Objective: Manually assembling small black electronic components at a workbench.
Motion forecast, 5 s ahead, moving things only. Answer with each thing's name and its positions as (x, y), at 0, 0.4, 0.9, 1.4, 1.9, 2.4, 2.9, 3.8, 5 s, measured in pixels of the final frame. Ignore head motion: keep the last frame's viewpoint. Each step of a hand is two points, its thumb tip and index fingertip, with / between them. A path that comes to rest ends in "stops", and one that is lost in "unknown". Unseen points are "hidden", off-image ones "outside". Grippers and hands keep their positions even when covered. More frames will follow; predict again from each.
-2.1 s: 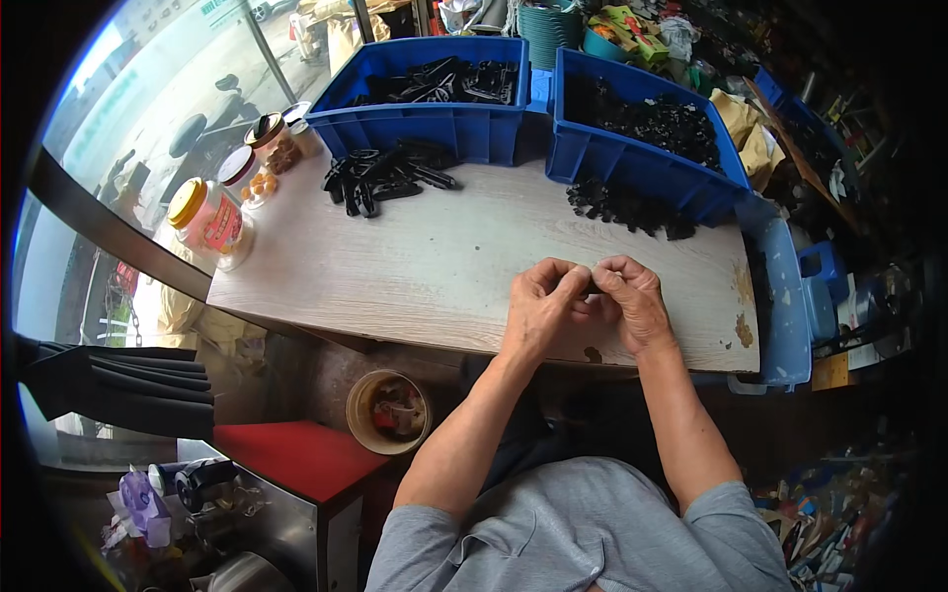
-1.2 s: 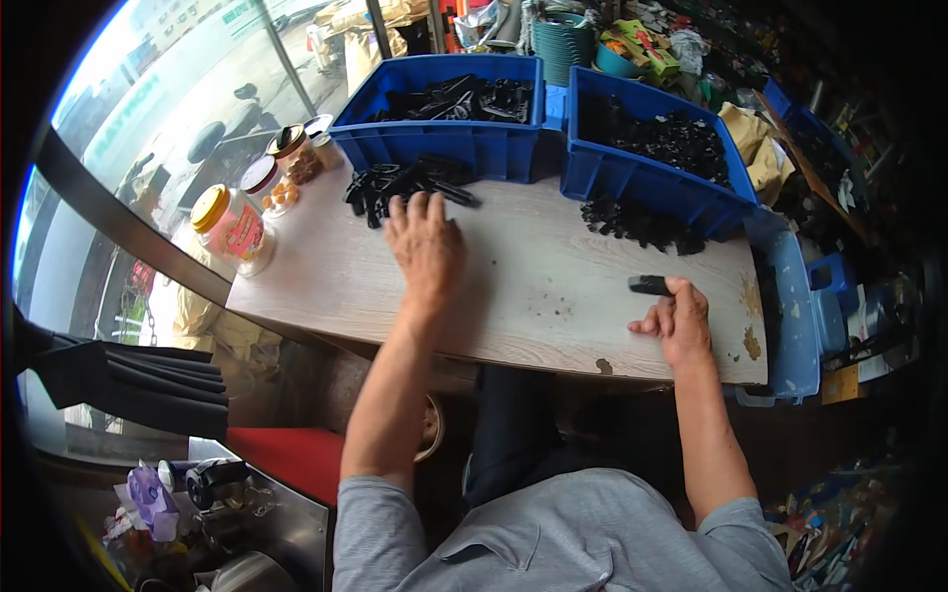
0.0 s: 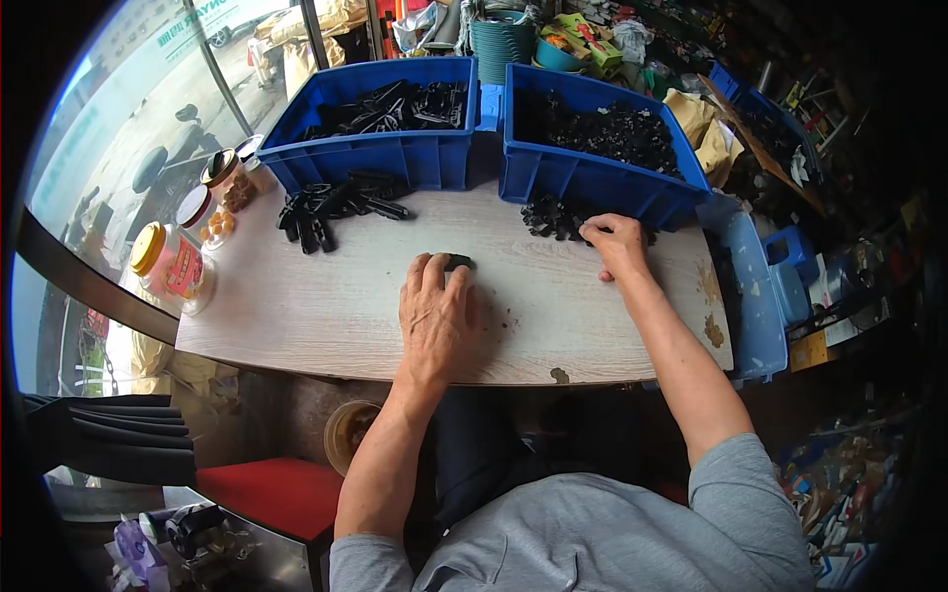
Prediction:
black oblong plastic housing: (452, 262) (451, 262) (452, 262) (451, 265) (443, 262) (443, 262) (443, 262) (538, 300) (548, 306)
small black clip with spring: hidden hidden hidden hidden (575, 262) (554, 288) (541, 289) (556, 291) hidden
left hand: (466, 295)/(462, 265) (465, 290)/(459, 266) (466, 292)/(460, 269) (462, 288)/(457, 265) (544, 279)/(537, 277) (546, 277)/(546, 285) (527, 282)/(529, 287) (556, 307)/(547, 294) (500, 285)/(489, 279)
right hand: (585, 228)/(585, 227) (580, 228)/(583, 225) (582, 233)/(585, 230) (581, 238)/(586, 236) (576, 265)/(581, 264) (555, 299)/(559, 295) (544, 294)/(545, 289) (564, 290)/(565, 285) (561, 295)/(577, 315)

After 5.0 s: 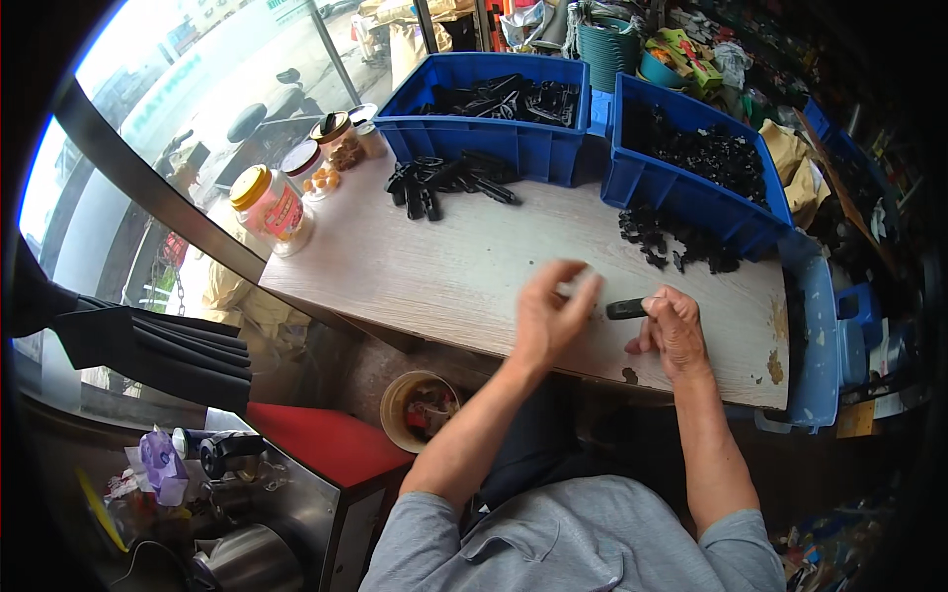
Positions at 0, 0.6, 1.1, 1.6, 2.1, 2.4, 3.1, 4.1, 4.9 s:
black oblong plastic housing: (630, 308) (776, 284) hidden hidden hidden hidden hidden hidden hidden
black oblong plastic housing: (431, 204) (474, 224) (541, 251) (541, 251) (541, 251) (541, 251) (550, 258) (619, 310) (629, 316)
small black clip with spring: hidden hidden hidden hidden (672, 271) (650, 292) (642, 296) (636, 308) hidden
left hand: (589, 280)/(580, 273) (484, 249)/(482, 228) (541, 276)/(537, 248) (588, 307)/(584, 296) (637, 289)/(635, 279) (643, 282)/(645, 290) (535, 269)/(547, 243) (624, 317)/(622, 303) (619, 303)/(617, 309)
right hand: (644, 300)/(655, 322) (771, 290)/(762, 304) (683, 263)/(683, 265) (677, 264)/(678, 261) (677, 271)/(678, 273) (655, 293)/(652, 297) (655, 298)/(654, 302) (641, 307)/(642, 306) (634, 306)/(639, 331)

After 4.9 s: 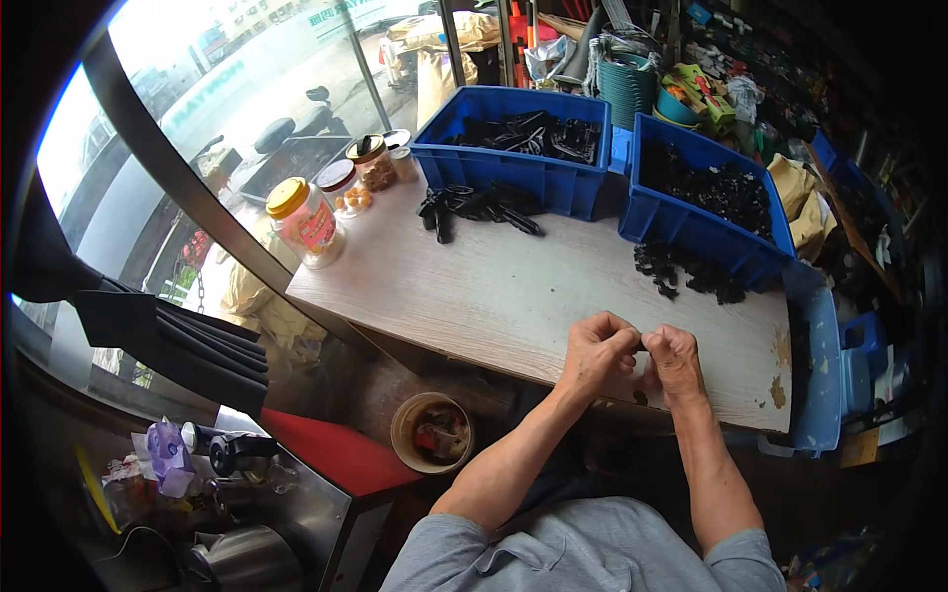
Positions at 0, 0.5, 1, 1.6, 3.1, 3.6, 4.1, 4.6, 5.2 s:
black oblong plastic housing: (641, 342) (642, 344) (648, 341) (761, 330) hidden hidden hidden hidden hidden
black oblong plastic housing: hidden hidden hidden (574, 304) (596, 302) stops
small black clip with spring: hidden hidden hidden hidden hidden hidden (646, 280) (654, 287) (653, 310)
left hand: (633, 329)/(631, 335) (443, 202)/(417, 192) (467, 228)/(462, 216) (558, 316)/(565, 297) (585, 305)/(582, 293) (582, 301)/(578, 290) (562, 332)/(561, 326) (581, 332)/(583, 326) (643, 306)/(646, 312)
right hand: (646, 332)/(650, 356) (660, 333)/(668, 358) (666, 334)/(672, 357) (786, 329)/(772, 340) (661, 291)/(664, 293) (656, 286)/(659, 288) (652, 286)/(655, 286) (658, 285)/(662, 290) (655, 313)/(656, 313)

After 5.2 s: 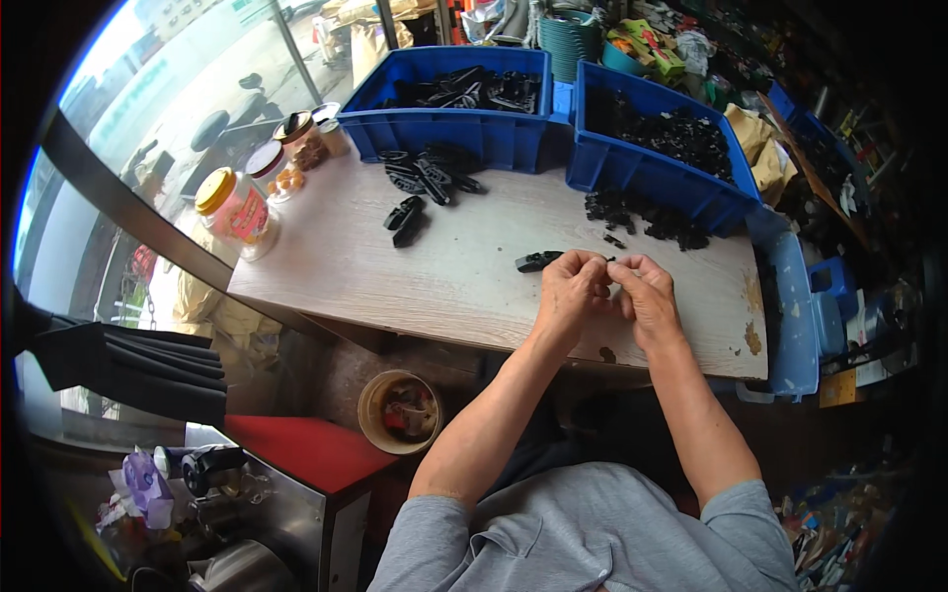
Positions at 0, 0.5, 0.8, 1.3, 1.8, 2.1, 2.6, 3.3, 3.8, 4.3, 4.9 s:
black oblong plastic housing: (539, 262) (539, 262) (556, 262) (579, 284) (591, 283) (587, 281) (576, 283) (592, 285) (586, 286) (625, 282) hidden
black oblong plastic housing: (409, 229) (409, 229) (409, 229) (409, 229) (409, 229) (409, 229) (409, 229) (409, 229) (409, 229) (409, 229) (480, 243)
small black clip with spring: (610, 262) (591, 285) (594, 270) (595, 277) hidden hidden hidden hidden hidden hidden hidden
left hand: (599, 258)/(603, 265) (549, 257)/(537, 238) (545, 276)/(542, 262) (588, 293)/(585, 278) (579, 273)/(581, 277) (580, 275)/(579, 276) (585, 291)/(582, 276) (586, 276)/(587, 278) (578, 277)/(579, 280) (524, 258)/(507, 237) (473, 253)/(472, 235)
right hand: (613, 265)/(615, 265) (604, 281)/(604, 280) (610, 269)/(609, 267) (603, 278)/(605, 272) (600, 269)/(597, 274) (597, 271)/(598, 281) (598, 275)/(600, 272) (600, 276)/(599, 272) (592, 278)/(601, 300) (645, 274)/(645, 296) (709, 258)/(707, 268)

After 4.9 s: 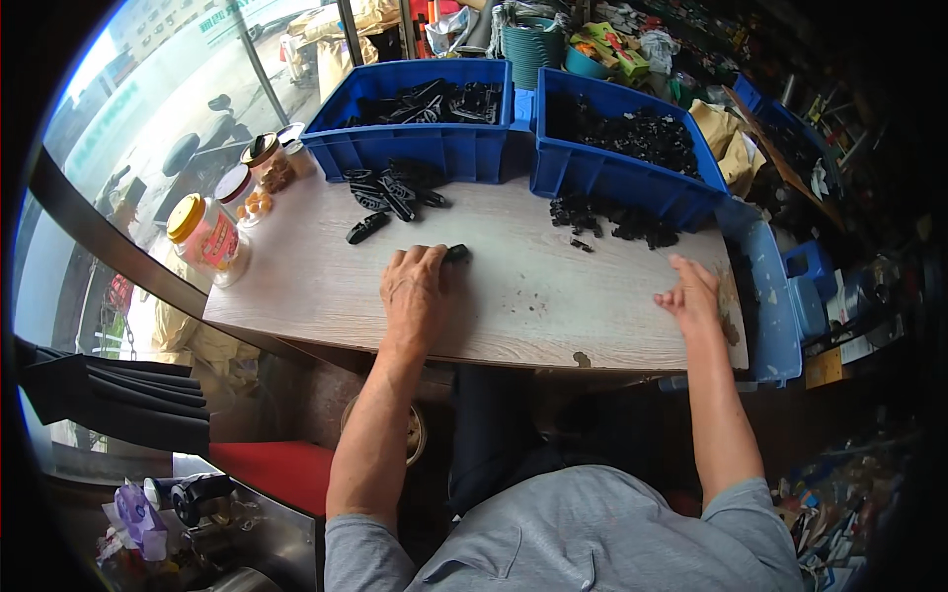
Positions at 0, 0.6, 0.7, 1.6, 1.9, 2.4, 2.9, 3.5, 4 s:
black oblong plastic housing: (450, 256) (471, 265) (471, 265) (471, 265) (471, 265) (482, 263) (541, 296) (550, 301) (554, 307)
small black clip with spring: hidden hidden (585, 247) (556, 287) (559, 291) (559, 286) (566, 283) hidden hidden
left hand: (444, 266)/(442, 248) (528, 314)/(523, 305) (555, 315)/(543, 300) (545, 283)/(550, 286) (540, 282)/(528, 274) (494, 286)/(485, 274) (542, 303)/(531, 292) (560, 298)/(558, 298) (543, 297)/(543, 300)
right hand: (682, 255)/(681, 264) (587, 254)/(594, 253) (590, 258)/(598, 257) (560, 294)/(563, 285) (569, 293)/(571, 290) (574, 285)/(572, 286) (579, 283)/(575, 282) (572, 292)/(571, 286) (555, 296)/(568, 318)

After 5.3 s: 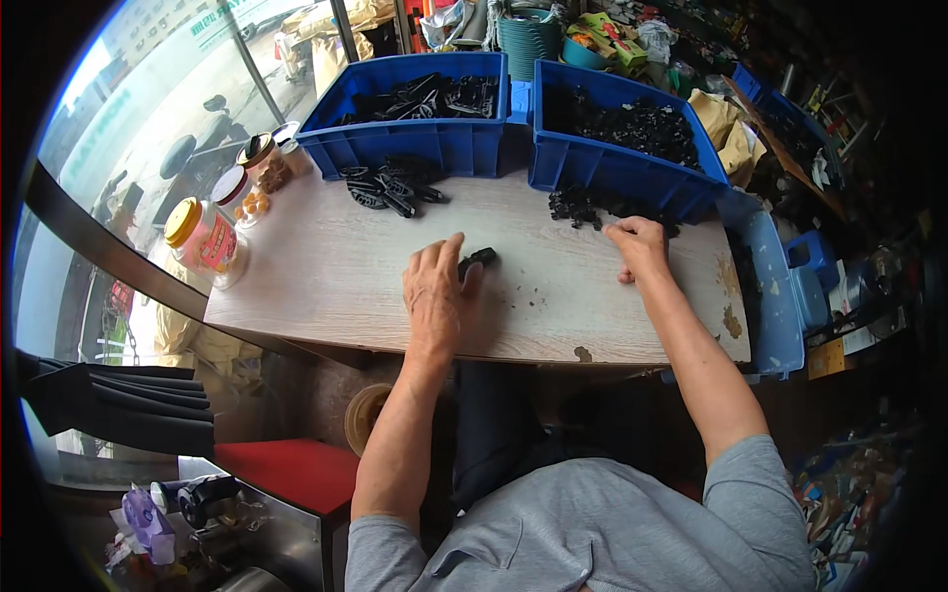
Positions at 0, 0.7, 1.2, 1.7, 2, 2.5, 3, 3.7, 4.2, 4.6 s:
black oblong plastic housing: (476, 262) (473, 265) (473, 265) (473, 265) (478, 261) (537, 292) (550, 291) (550, 296) (694, 258) hidden
small black clip with spring: hidden hidden (571, 275) (556, 287) (559, 276) (554, 281) hidden hidden hidden hidden
left hand: (471, 263)/(464, 244) (550, 295)/(542, 289) (561, 266)/(564, 271) (537, 278)/(529, 268) (478, 269)/(468, 251) (555, 295)/(547, 280) (542, 278)/(543, 283) (529, 281)/(528, 276) (413, 232)/(415, 212) (413, 235)/(420, 203)
right hand: (606, 226)/(612, 230) (610, 235)/(617, 238) (575, 288)/(576, 277) (569, 289)/(570, 285) (573, 276)/(572, 275) (563, 279)/(561, 275) (557, 280)/(556, 276) (564, 277)/(575, 302) (714, 255)/(703, 277) (668, 243)/(669, 251)

